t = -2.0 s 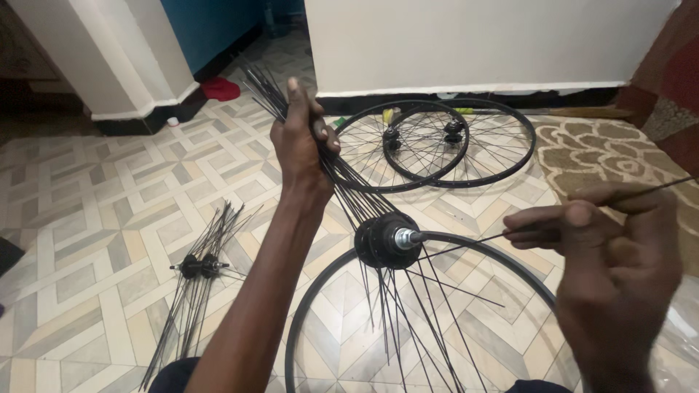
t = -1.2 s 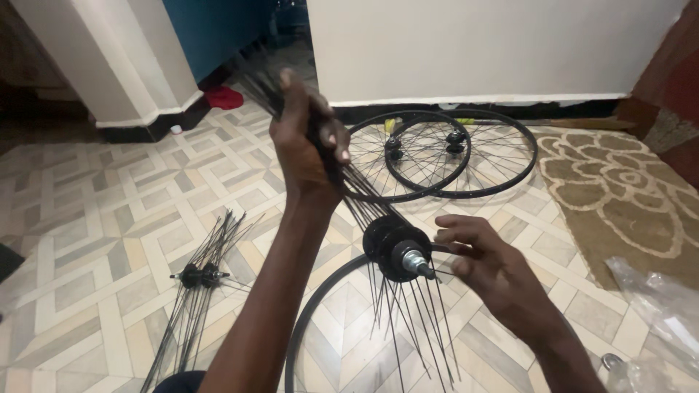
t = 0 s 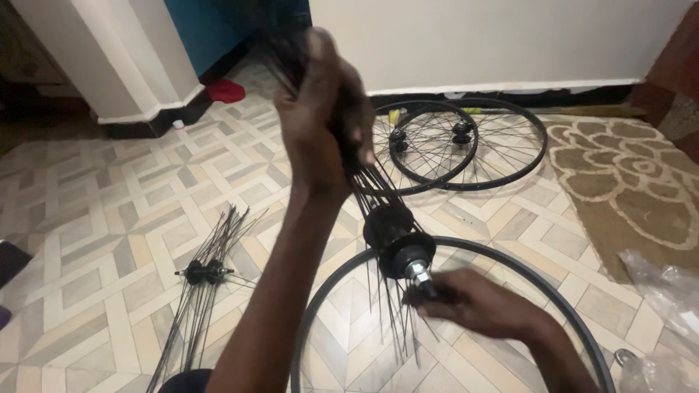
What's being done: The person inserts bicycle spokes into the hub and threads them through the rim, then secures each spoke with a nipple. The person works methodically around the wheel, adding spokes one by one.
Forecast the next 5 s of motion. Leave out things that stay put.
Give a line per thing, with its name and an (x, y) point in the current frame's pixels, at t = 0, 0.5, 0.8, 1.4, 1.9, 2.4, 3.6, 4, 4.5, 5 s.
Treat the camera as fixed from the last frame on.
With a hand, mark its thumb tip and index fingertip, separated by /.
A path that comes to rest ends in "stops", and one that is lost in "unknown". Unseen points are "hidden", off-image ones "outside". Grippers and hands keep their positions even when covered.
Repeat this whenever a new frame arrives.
black bicycle hub with loose spokes: (399, 240) (417, 247) (406, 230) (420, 296) (408, 299) (411, 293) (419, 290) (411, 291) stops
left hand: (318, 57)/(353, 110) (319, 44)/(357, 92) (306, 77)/(326, 106) (354, 232)/(356, 235) (350, 253)/(371, 268) (426, 326)/(430, 326) (403, 310)/(386, 288) (422, 299)/(425, 305) (429, 297)/(427, 295) (415, 314)/(417, 309)
right hand: (421, 314)/(411, 302) (421, 317)/(399, 257) (416, 341)/(399, 338) outside outside (467, 384)/outside (462, 383)/outside outside (463, 357)/(454, 371) (459, 358)/(451, 352)

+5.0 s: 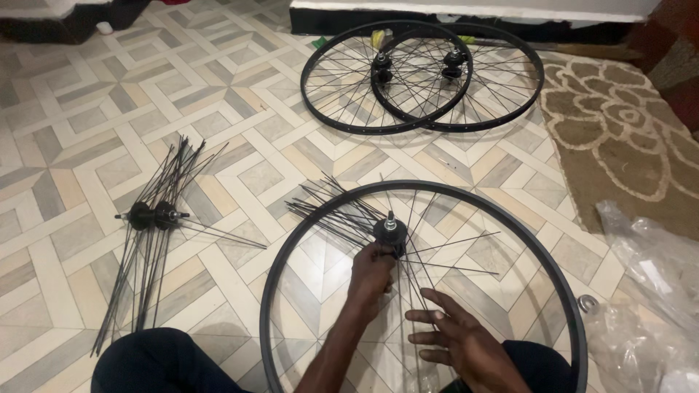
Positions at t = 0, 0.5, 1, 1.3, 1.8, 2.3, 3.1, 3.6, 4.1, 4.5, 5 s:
black bicycle hub with loose spokes: (390, 237) (388, 237) (386, 237) (387, 237) (385, 239) (377, 243) (366, 241) (369, 244) (366, 254) stops
bare black bicycle rim: (423, 314) (423, 314) (423, 314) (423, 314) (423, 314) (423, 314) (423, 314) (398, 277) (373, 246) (359, 238) (355, 237)
left hand: (390, 260)/(393, 255) (414, 264)/(377, 225) (407, 275)/(383, 247) (371, 251)/(376, 255) (402, 261)/(400, 279) (422, 269)/(414, 273) (413, 277)/(407, 275) (421, 276)/(416, 274) (428, 273)/(421, 274) (441, 265)/(432, 265) (440, 266)/(431, 268)
right hand: (433, 304)/(424, 296) (423, 311)/(418, 295) (414, 316)/(411, 299) (425, 313)/(417, 298) (475, 287)/(475, 268) (436, 296)/(423, 285) (623, 384)/(594, 362) (582, 331)/(561, 330) (558, 293)/(550, 287) (580, 309)/(565, 297) (581, 310)/(562, 298)

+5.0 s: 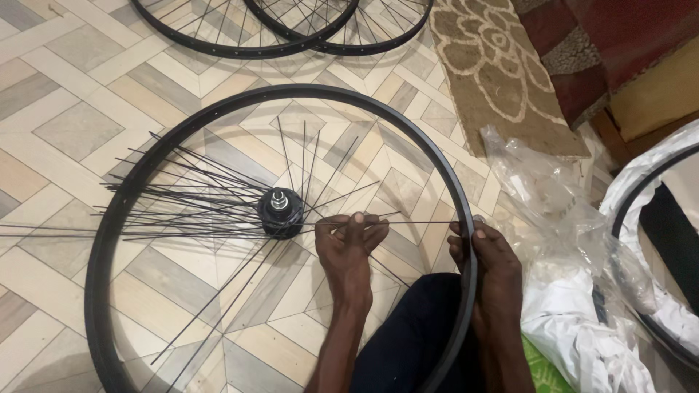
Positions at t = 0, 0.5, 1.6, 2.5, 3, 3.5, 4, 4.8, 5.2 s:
bare black bicycle rim: (281, 249) (290, 246) (300, 258) (295, 264) (302, 252) (297, 259) (300, 270) stops
left hand: (359, 214)/(349, 216) (360, 217)/(349, 220) (361, 220)/(362, 223) (405, 292)/(400, 298) (402, 290)/(395, 297) (404, 289)/(398, 294) (406, 282)/(400, 286) stops
right hand: (482, 231)/(466, 222) (482, 236)/(469, 222) (463, 229)/(453, 225) (463, 246)/(459, 234) outside outside (498, 383)/(506, 380) (466, 235)/(455, 233) (444, 218)/(438, 215)

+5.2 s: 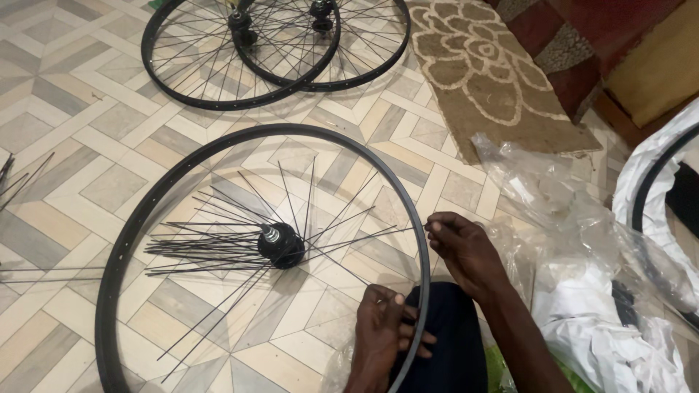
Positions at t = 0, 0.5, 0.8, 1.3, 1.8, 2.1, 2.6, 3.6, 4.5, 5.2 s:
black bicycle hub with loose spokes: (281, 245) (282, 245) (283, 245) (282, 245) (285, 241) (279, 229) stops
small silver spoke nipple: (426, 226) (426, 222) (429, 223) (431, 221) (429, 219) (421, 198) stops
small silver spoke nipple: hidden hidden hidden hidden hidden (453, 250) (464, 269) (447, 259) (437, 260) (440, 249)
left hand: (400, 291)/(396, 299) (402, 290)/(398, 298) (402, 291)/(399, 300) (401, 292)/(398, 298) (403, 287)/(401, 289) (395, 261)/(394, 266) (412, 245)/(414, 255) (416, 242)/(421, 259) (408, 245)/(416, 262) (392, 242)/(406, 254)
right hand: (436, 225)/(431, 223) (428, 209)/(421, 218) (432, 212)/(424, 215) (433, 208)/(428, 216) (433, 206)/(427, 215) (455, 234)/(444, 227) (471, 268)/(463, 260) (455, 264)/(452, 262) (442, 251)/(435, 249) (438, 253)/(432, 249)

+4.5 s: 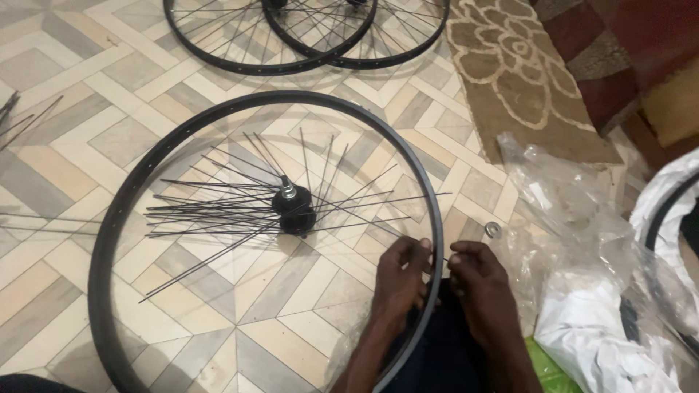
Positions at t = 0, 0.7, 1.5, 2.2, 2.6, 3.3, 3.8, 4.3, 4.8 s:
black bicycle hub with loose spokes: (294, 210) (294, 209) (302, 197) (296, 170) stops
bare black bicycle rim: (265, 253) (271, 262) (302, 253) (301, 243) (301, 240) (294, 239) (289, 243) stops
small silver spoke nipple: (451, 260) (446, 230) (440, 198) stops
left hand: (426, 242)/(430, 259) (409, 236)/(420, 251) (314, 211)/(308, 198) (287, 180)/(282, 171) (308, 189)/(318, 189) (336, 194)/(331, 200) (328, 198)/(327, 202) (297, 197)/(301, 213) (353, 220)/(348, 200)
right hand: (460, 252)/(451, 249) (456, 253)/(447, 248) (422, 272)/(432, 247) (419, 263)/(417, 236) (421, 239)/(422, 216) (419, 243)/(421, 220) (416, 246)/(418, 220) (414, 245)/(417, 219) (426, 237)/(416, 219)

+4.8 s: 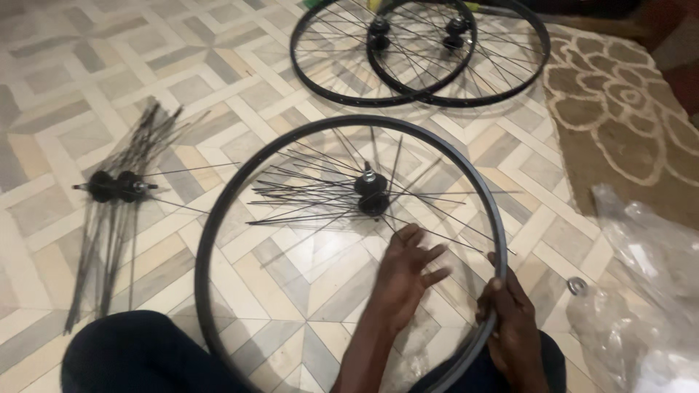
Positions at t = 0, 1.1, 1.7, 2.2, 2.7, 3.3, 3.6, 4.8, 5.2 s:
bare black bicycle rim: (351, 262) (334, 265) (324, 264) (324, 261) (323, 260) (312, 259) (313, 259) (321, 262) (323, 252)
small silver spoke nipple: hidden hidden (502, 302) (484, 285) (485, 284) (484, 282) (485, 280) hidden hidden
left hand: (420, 249)/(417, 229) (483, 262)/(485, 277) (471, 255)/(465, 260) (470, 261)/(462, 267) (469, 260)/(463, 267) (465, 259)/(460, 266) (466, 260)/(461, 266) (426, 244)/(402, 228) (442, 272)/(449, 276)
right hand: (495, 282)/(486, 261) (543, 323)/(532, 313) (511, 298)/(502, 292) (497, 287)/(493, 281) (495, 289)/(493, 282) (496, 281)/(492, 274) (493, 275)/(485, 269) (489, 272)/(476, 285) (496, 257)/(486, 266)

